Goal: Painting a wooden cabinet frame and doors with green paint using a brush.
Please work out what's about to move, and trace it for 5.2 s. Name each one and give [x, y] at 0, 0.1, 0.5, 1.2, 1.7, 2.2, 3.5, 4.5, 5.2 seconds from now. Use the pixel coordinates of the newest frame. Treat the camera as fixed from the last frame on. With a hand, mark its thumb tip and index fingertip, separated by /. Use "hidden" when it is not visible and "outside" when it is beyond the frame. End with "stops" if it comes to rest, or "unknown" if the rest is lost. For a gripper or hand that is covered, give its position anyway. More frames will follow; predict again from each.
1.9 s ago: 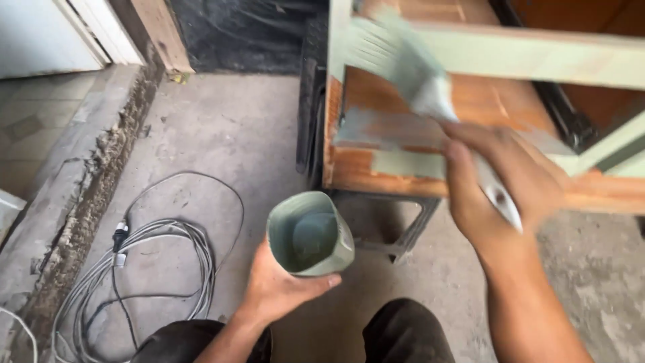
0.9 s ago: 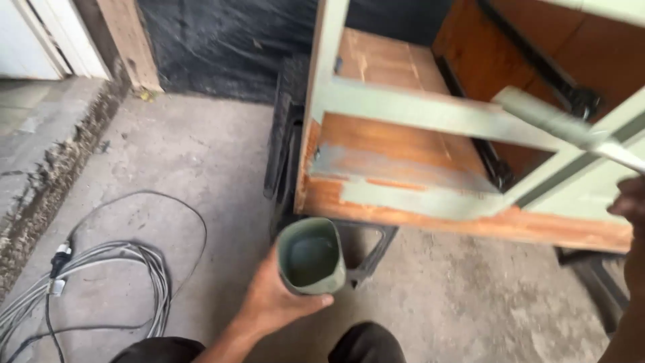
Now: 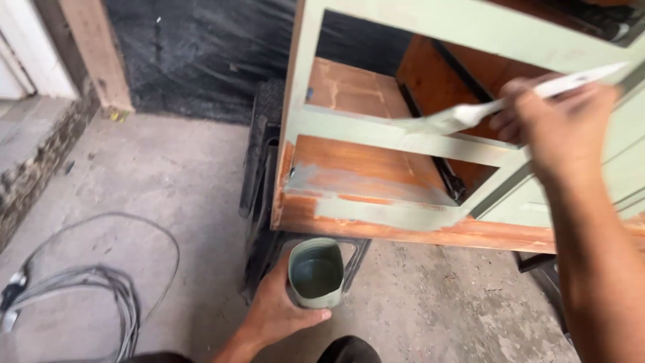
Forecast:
white-handled paintbrush: [489, 108] [516, 115] [547, 112] [593, 188] [491, 201] [417, 269] [379, 273] [358, 257] [351, 270]
cut plastic bottle of green paint: [316, 273] [316, 274] [317, 281] [315, 277] [317, 279] [337, 291] [352, 289] [279, 243] [252, 228]
left hand: [329, 311]/[309, 248] [330, 312]/[311, 249] [331, 316]/[315, 255] [329, 315]/[315, 255] [327, 319]/[314, 259] [327, 326]/[323, 263] [341, 324]/[334, 264] [295, 277]/[260, 224] [279, 261]/[242, 223]
right hand: [526, 81]/[516, 94] [538, 84]/[536, 98] [573, 95]/[574, 107] [595, 191]/[593, 187] [488, 213]/[489, 211] [442, 262]/[446, 267] [378, 267]/[375, 269] [362, 281]/[364, 277] [363, 293]/[361, 286]

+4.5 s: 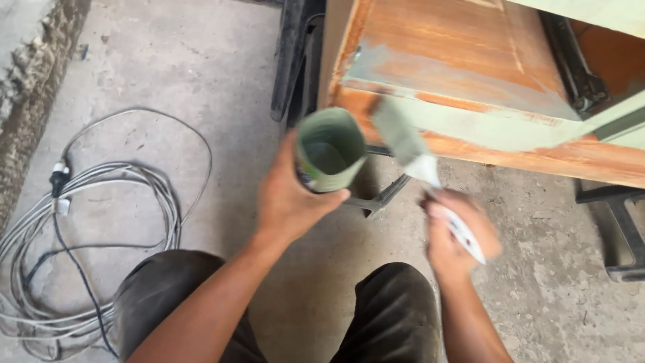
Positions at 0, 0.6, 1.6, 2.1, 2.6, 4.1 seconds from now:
white-handled paintbrush: [427, 175] [409, 189] [548, 226] [534, 215] [516, 216] [624, 229]
cut plastic bottle of green paint: [330, 151] [297, 130] [281, 139] [278, 139] [292, 146] [277, 165]
left hand: [348, 194]/[304, 126] [329, 173]/[284, 122] [316, 178]/[268, 127] [316, 179]/[283, 148] [329, 183]/[302, 154] [308, 197]/[277, 183]
right hand: [429, 205]/[432, 200] [421, 215]/[420, 207] [529, 241]/[536, 238] [518, 234]/[519, 224] [516, 240]/[506, 230] [625, 248]/[606, 235]

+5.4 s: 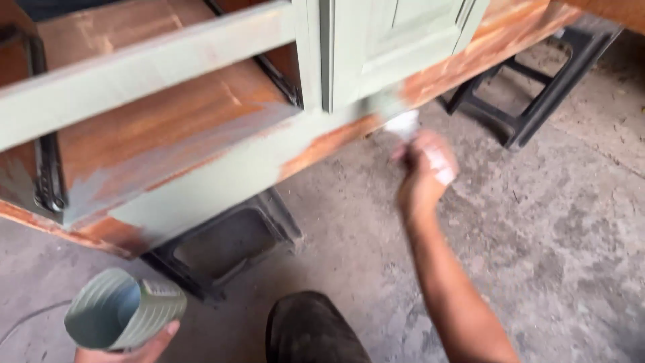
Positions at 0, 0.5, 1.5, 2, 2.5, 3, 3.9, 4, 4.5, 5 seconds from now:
white-handled paintbrush: [409, 133] [386, 170] [361, 165] [419, 108] outside outside [460, 3] [411, 91] [429, 82] [405, 144]
cut plastic bottle of green paint: [124, 312] [125, 312] [135, 304] [137, 295] [150, 295] [146, 293] [152, 295] [155, 298] [158, 289] [169, 286]
left hand: [173, 324]/[136, 309] [176, 319]/[137, 306] [185, 314]/[150, 296] [187, 310]/[153, 292] [189, 307]/[139, 281] [185, 306]/[132, 278] [193, 313]/[148, 284] [192, 315]/[146, 287] [196, 310]/[149, 278] [205, 307]/[160, 273]
right hand: [421, 148]/[428, 147] [401, 178]/[401, 171] [385, 173]/[375, 174] [433, 116]/[433, 111] outside outside outside/[493, 30] [444, 77]/[446, 96] [447, 106]/[448, 101] [422, 139]/[424, 146]

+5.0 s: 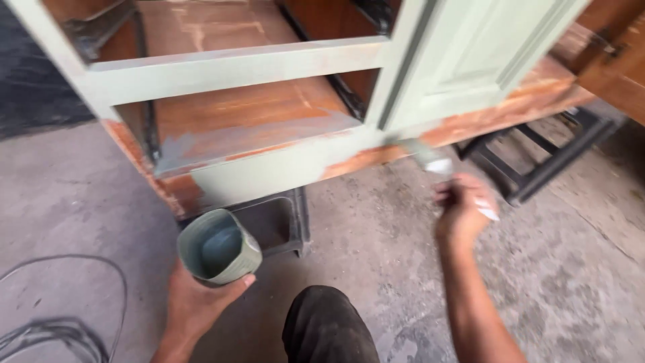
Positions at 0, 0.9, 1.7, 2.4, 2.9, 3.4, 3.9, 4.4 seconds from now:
white-handled paintbrush: [444, 171] [491, 132] [507, 115] [512, 120] [519, 111] [524, 105] [526, 107] [578, 62]
cut plastic bottle of green paint: [219, 248] [221, 248] [232, 242] [232, 249] [223, 254] [221, 259] [229, 248] [235, 257]
left hand: [248, 274]/[210, 236] [251, 276]/[212, 239] [260, 277]/[227, 242] [262, 282]/[229, 241] [255, 282]/[223, 248] [256, 283]/[222, 249] [261, 278]/[223, 240] [263, 277]/[224, 239]
right hand: [461, 170]/[461, 177] [505, 142]/[501, 138] [521, 123]/[521, 129] [529, 122]/[529, 128] [539, 111]/[548, 122] [551, 108]/[556, 118] [546, 111]/[547, 115] [577, 81]/[585, 77]

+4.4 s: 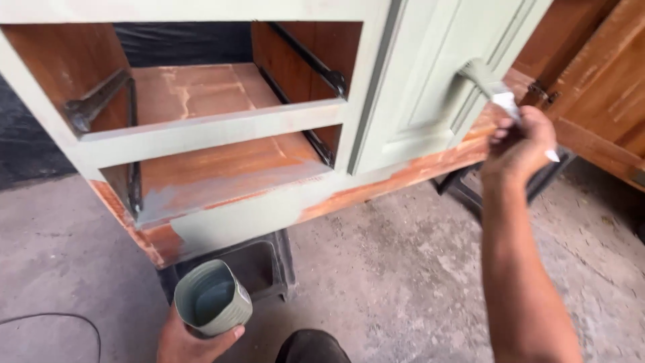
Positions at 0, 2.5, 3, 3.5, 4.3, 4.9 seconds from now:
white-handled paintbrush: [510, 107] [418, 241] [266, 293] [265, 231] [214, 268] [271, 269]
cut plastic bottle of green paint: [213, 298] [191, 305] [115, 317] [199, 305] [218, 292] [207, 289]
left hand: [239, 318]/[202, 281] [219, 333]/[179, 287] [162, 342]/[104, 313] [208, 341]/[173, 289] [221, 324]/[189, 282] [216, 323]/[183, 283]
right hand: [511, 122]/[517, 119] [416, 247]/[420, 250] [276, 321]/[270, 316] [281, 228]/[268, 209] [211, 259]/[212, 261] [278, 271]/[289, 264]

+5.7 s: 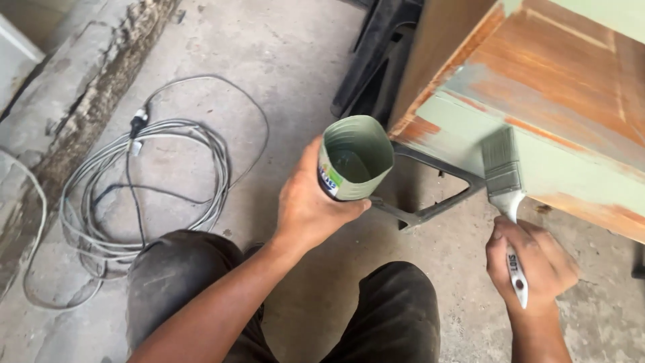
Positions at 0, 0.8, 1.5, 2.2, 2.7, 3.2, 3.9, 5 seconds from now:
white-handled paintbrush: [509, 214] [477, 184] [636, 263] [485, 219] [435, 203] [412, 194] [499, 237] [500, 251]
cut plastic bottle of green paint: [354, 158] [357, 150] [356, 157] [340, 142] [356, 134] [352, 140] [360, 154] [376, 186]
left hand: [370, 204]/[328, 135] [379, 194]/[345, 139] [379, 201]/[345, 137] [367, 191]/[319, 122] [374, 186]/[332, 116] [372, 190]/[330, 122] [370, 213]/[358, 140] [375, 233]/[381, 171]
right hand: [501, 231]/[494, 231] [480, 213]/[471, 208] [611, 266]/[607, 260] [466, 233]/[464, 227] [440, 219]/[440, 225] [418, 218]/[410, 220] [504, 249]/[504, 241] [521, 251]/[511, 249]

